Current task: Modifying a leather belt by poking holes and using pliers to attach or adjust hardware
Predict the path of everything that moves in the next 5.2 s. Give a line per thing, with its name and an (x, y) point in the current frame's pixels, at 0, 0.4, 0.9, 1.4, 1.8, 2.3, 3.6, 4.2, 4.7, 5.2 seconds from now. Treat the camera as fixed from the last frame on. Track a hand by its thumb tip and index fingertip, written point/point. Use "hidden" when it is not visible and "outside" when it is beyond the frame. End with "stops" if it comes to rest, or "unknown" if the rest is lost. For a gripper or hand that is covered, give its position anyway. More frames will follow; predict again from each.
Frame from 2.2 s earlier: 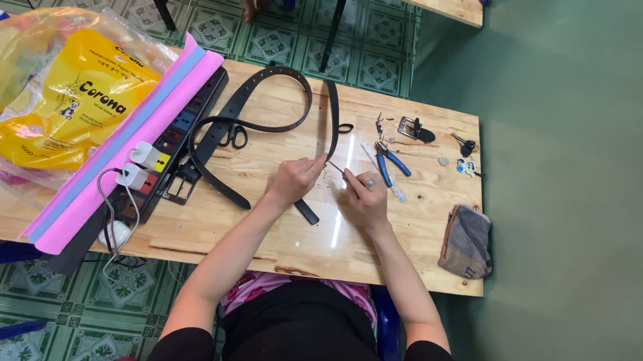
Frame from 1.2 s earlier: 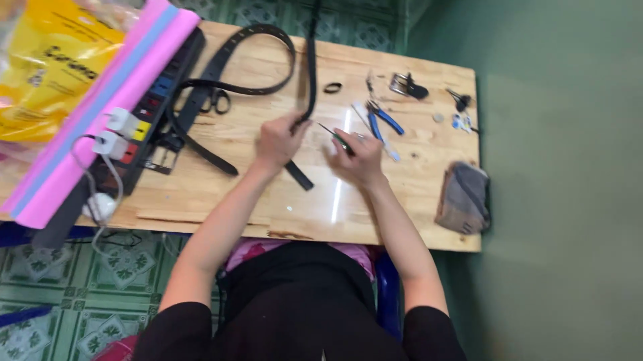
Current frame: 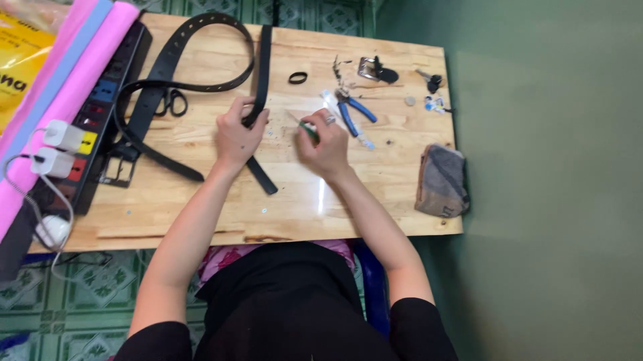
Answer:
black leather strap without buckle: (259, 103) (262, 104) (259, 106) (259, 102) (262, 107) (264, 111) (272, 115) stops
blue-handled pliers: (350, 106) (350, 106) (350, 106) (350, 106) (346, 106) (350, 97) (295, 132) stops
left hand: (266, 110)/(259, 102) (262, 110)/(262, 111) (258, 115)/(258, 115) (261, 110)/(261, 116) (262, 113)/(260, 118) (264, 115)/(261, 121) (269, 127)/(268, 122) stops
right hand: (296, 128)/(301, 123) (302, 126)/(307, 122) (294, 130)/(299, 125) (302, 132)/(303, 125) (333, 114)/(341, 114) (340, 107)/(352, 101) (286, 138)/(289, 115) stops

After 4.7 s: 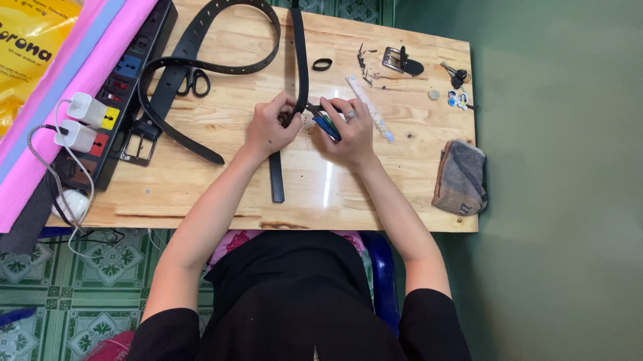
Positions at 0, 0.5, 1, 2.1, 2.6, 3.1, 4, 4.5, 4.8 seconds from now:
black leather strap without buckle: (301, 101) (301, 99) (300, 99) (300, 98) (302, 97) (303, 94) (268, 77) (297, 93) (297, 94)
left hand: (296, 115)/(296, 111) (296, 112)/(297, 107) (296, 110)/(297, 104) (297, 109)/(298, 104) (298, 108)/(300, 103) (297, 106)/(300, 101) (275, 79)/(269, 67) (291, 89)/(293, 97) (291, 87)/(294, 98)
right hand: (316, 122)/(319, 99) (316, 121)/(318, 98) (323, 116)/(331, 95) (317, 116)/(325, 95) (318, 121)/(322, 100) (312, 127)/(317, 102) (323, 114)/(334, 91) (320, 118)/(331, 92) (316, 123)/(325, 98)

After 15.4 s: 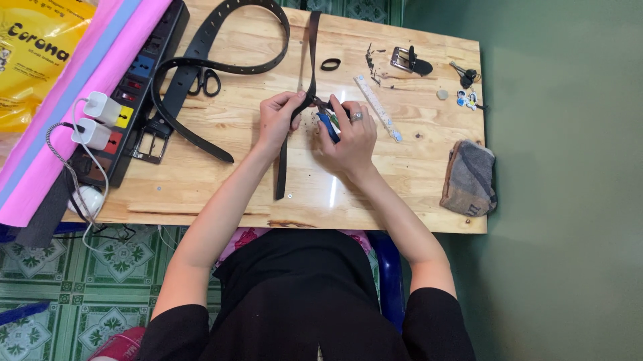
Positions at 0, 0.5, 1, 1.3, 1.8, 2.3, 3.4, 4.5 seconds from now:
right hand: (318, 120)/(330, 96) (321, 121)/(332, 98) (320, 120)/(330, 99) (330, 117)/(333, 98) (323, 117)/(335, 94) (325, 119)/(336, 94) (331, 117)/(339, 99) (326, 119)/(335, 98)

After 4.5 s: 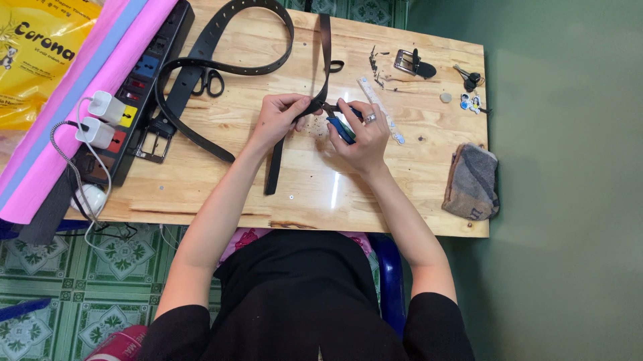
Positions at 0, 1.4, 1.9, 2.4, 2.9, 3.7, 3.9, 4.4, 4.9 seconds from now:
black leather strap without buckle: (318, 100) (295, 92) (311, 95) (308, 98) (314, 96) (306, 88) (317, 94) stops
blue-handled pliers: (340, 117) (337, 115) (347, 108) (347, 109) (340, 118) (337, 117) (329, 125) (328, 129) (326, 131)
left hand: (312, 96)/(321, 98) (311, 102)/(299, 83) (297, 95)/(301, 107) (298, 94)/(302, 110) (304, 92)/(312, 106) (303, 96)/(310, 104) (311, 102)/(318, 105) (313, 107)/(321, 104) (313, 108)/(322, 104)
right hand: (329, 121)/(338, 100) (329, 120)/(337, 102) (338, 114)/(354, 95) (337, 114)/(352, 96) (331, 126)/(343, 98) (346, 117)/(328, 106) (340, 124)/(319, 112) (336, 124)/(313, 117) (334, 125)/(313, 114)

